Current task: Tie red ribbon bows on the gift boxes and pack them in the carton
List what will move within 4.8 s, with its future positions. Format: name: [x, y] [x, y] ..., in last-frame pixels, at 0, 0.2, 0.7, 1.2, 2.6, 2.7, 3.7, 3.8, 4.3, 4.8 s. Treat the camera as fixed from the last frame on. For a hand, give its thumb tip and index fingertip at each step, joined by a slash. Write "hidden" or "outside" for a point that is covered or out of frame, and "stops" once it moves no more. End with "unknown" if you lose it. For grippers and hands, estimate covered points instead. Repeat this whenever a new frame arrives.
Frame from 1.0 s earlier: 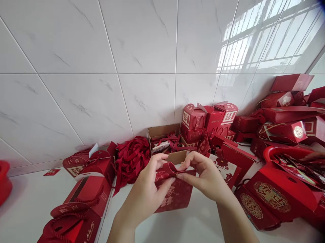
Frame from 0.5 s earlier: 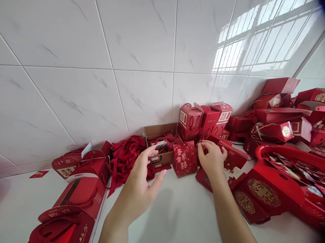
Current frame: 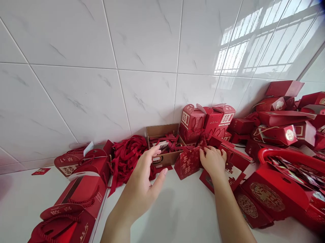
red floral triangular gift box: [202, 142] [200, 148] [186, 156] [116, 175] [109, 173] [109, 173] [165, 182] [165, 182] [166, 173] [166, 173]
red strap handle: hidden hidden hidden hidden hidden hidden [187, 182] [188, 188] [193, 218] [189, 218]
left hand: [163, 168]/[160, 148] [163, 168]/[160, 146] [155, 168]/[130, 138] [112, 158]/[98, 149] [105, 153]/[87, 145] [105, 154]/[87, 144] [158, 175]/[163, 171] [158, 171]/[162, 164] [174, 199]/[183, 192] [166, 192]/[175, 191]
right hand: [202, 149]/[201, 151] [205, 146]/[202, 143] [209, 165]/[216, 161] [164, 151]/[159, 151] [149, 154]/[151, 151] [149, 154]/[150, 152] [191, 177]/[193, 173] [190, 186]/[192, 183] [187, 198]/[187, 193] [179, 197]/[178, 190]

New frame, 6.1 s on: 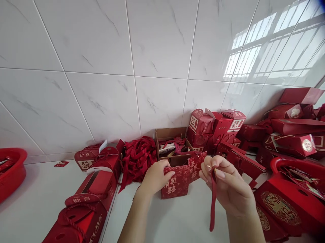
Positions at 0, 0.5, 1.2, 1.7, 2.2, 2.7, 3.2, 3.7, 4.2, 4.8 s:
red floral triangular gift box: [176, 182] [187, 189] [194, 179] [198, 178] [204, 181] [193, 179] [198, 181] [195, 180] [199, 171] [198, 177]
red strap handle: [213, 199] [201, 193] [185, 185] [185, 168] [177, 170] [177, 186] [180, 191] [186, 200] [192, 204] [187, 189]
left hand: [173, 172]/[170, 173] [177, 169]/[182, 171] [204, 194]/[190, 180] [182, 168]/[175, 161] [170, 168]/[170, 172] [178, 173]/[182, 167] [190, 181]/[196, 183] [194, 193]/[203, 191] [190, 194]/[208, 193] [192, 183]/[189, 168]
right hand: [217, 172]/[215, 170] [194, 179]/[192, 176] [196, 179]/[206, 162] [202, 166]/[211, 170] [206, 173]/[215, 173] [193, 194]/[205, 191] [195, 198]/[209, 193] [197, 194]/[210, 191] [200, 192]/[215, 194] [196, 189]/[212, 190]

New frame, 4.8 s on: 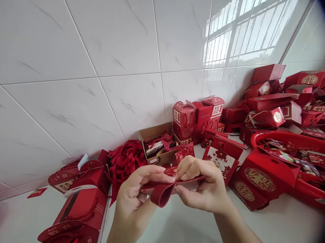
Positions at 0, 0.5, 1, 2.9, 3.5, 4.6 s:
red floral triangular gift box: [172, 178] [175, 183] [164, 174] [155, 183] stops
red strap handle: [161, 194] [161, 162] hidden hidden hidden hidden
plain red gift box with window: hidden hidden hidden [118, 197] [135, 211] [152, 191]
wedding couple picture card: hidden hidden hidden [153, 150] [192, 146] [196, 158]
left hand: [166, 187]/[161, 172] [165, 166]/[158, 156] [155, 161]/[151, 153] [73, 172]/[77, 173] [123, 171]/[121, 174] [133, 161]/[131, 166]
right hand: [173, 190]/[188, 189] [170, 171]/[177, 163] unknown

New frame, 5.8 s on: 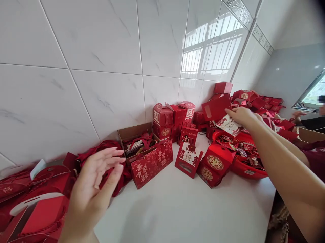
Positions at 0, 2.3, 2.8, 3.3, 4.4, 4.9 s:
red floral triangular gift box: [144, 168] [144, 168] [144, 168] [146, 171] outside outside
wedding couple picture card: [229, 124] hidden hidden hidden outside [184, 199]
red gift box with couple picture: [189, 158] [189, 158] [189, 158] hidden outside outside
left hand: [122, 164]/[115, 151] [129, 172]/[134, 164] [129, 172]/[133, 163] [137, 163]/[136, 155] outside outside

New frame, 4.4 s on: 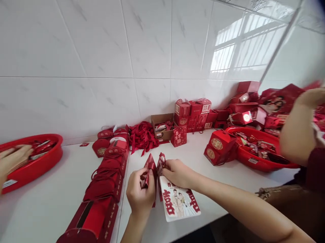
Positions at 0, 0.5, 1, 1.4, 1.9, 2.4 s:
red floral triangular gift box: [179, 136] [179, 136] [181, 138] [173, 168] [175, 168] [169, 182]
wedding couple picture card: [180, 200] [186, 154] [192, 140] [192, 171] [183, 161] [183, 161]
red gift box with couple picture: [161, 169] [162, 178] [162, 178] [162, 178] [162, 178] [159, 176]
left hand: [151, 170]/[150, 170] [150, 208]/[132, 191] unknown
right hand: [164, 168]/[166, 174] [176, 137]/[176, 138] [183, 133]/[184, 131] [175, 156]/[181, 160] [183, 147]/[184, 144] [152, 176]/[163, 167]

